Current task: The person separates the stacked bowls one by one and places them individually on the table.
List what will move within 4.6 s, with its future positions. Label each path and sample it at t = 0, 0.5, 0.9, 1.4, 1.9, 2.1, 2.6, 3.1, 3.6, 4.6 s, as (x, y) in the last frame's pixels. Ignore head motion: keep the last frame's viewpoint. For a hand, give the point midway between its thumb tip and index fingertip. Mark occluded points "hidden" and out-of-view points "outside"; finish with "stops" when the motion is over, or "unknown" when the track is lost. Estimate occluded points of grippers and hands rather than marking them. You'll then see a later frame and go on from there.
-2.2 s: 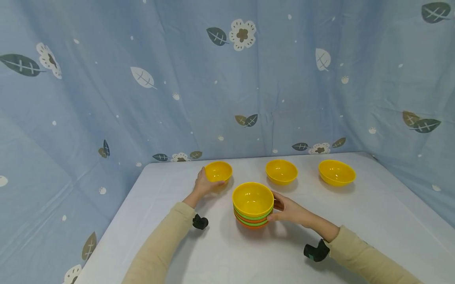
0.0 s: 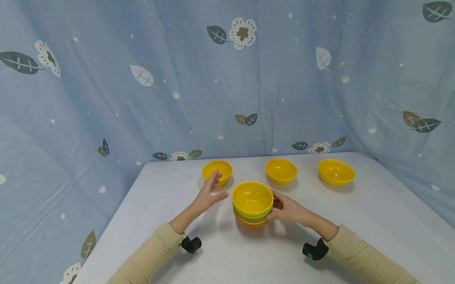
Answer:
yellow plastic bowl: (252, 199) (252, 199) (253, 198) (253, 198) (252, 197) (251, 194) (248, 188) (236, 178) (222, 168) (197, 160)
left hand: (222, 182) (233, 190) (240, 193) (243, 198) (244, 195) (243, 193) (239, 186) (227, 178) (212, 169) (187, 160)

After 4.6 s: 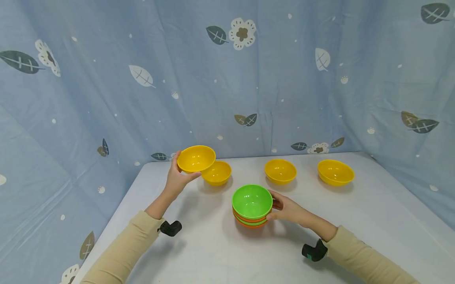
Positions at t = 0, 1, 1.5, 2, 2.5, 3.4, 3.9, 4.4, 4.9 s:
yellow plastic bowl: (196, 160) (181, 161) (177, 165) (174, 169) (172, 174) stops
left hand: (187, 161) (171, 162) (167, 165) (165, 169) (163, 173) stops

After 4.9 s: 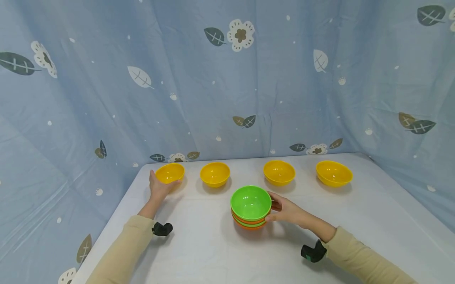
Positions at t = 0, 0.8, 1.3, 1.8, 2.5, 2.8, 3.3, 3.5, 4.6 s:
green plastic bowl: (251, 204) (251, 204) (251, 204) (251, 204) (251, 204) (251, 203) (250, 203) (251, 203) (264, 187)
left hand: (160, 177) (166, 175) (178, 179) (203, 187) (225, 200) (233, 206) (240, 209) stops

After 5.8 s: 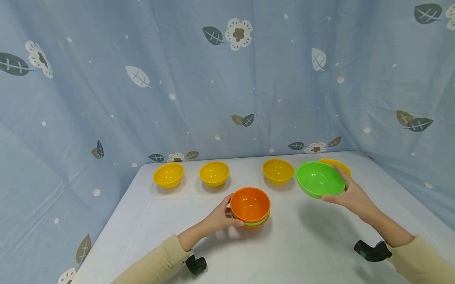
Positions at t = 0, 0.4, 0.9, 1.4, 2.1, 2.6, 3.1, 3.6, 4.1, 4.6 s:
green plastic bowl: (320, 180) (338, 188) (349, 198) (355, 204) (359, 209) stops
right hand: (329, 182) (348, 189) (360, 198) (366, 204) (371, 208) (375, 214) (365, 205) (343, 198) (311, 195) (292, 197)

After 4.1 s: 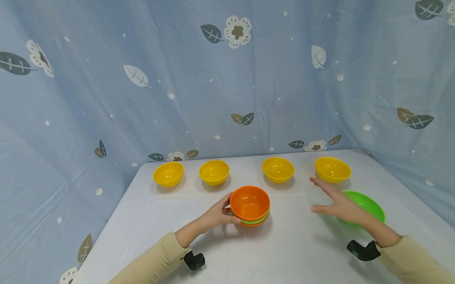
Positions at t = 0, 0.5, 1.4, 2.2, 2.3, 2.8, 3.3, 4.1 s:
orange plastic bowl: (250, 204) (250, 204) (250, 204) (250, 203) (250, 203) (250, 203) (251, 199) (264, 189)
right hand: (311, 194) (292, 196) (267, 199) (254, 203) (253, 203) (253, 203) (256, 198) (268, 188)

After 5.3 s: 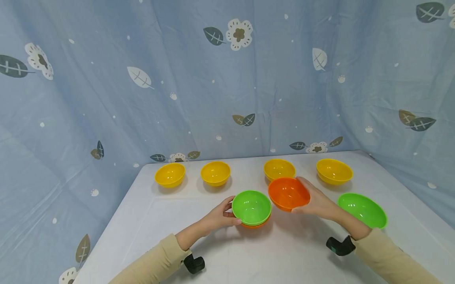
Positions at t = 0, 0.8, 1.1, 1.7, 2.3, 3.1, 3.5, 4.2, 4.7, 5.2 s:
orange plastic bowl: (289, 194) (291, 203) (290, 205) (291, 209) stops
right hand: (293, 194) (295, 203) (295, 205) (295, 210) (296, 213) (293, 206) (277, 204) (260, 208) stops

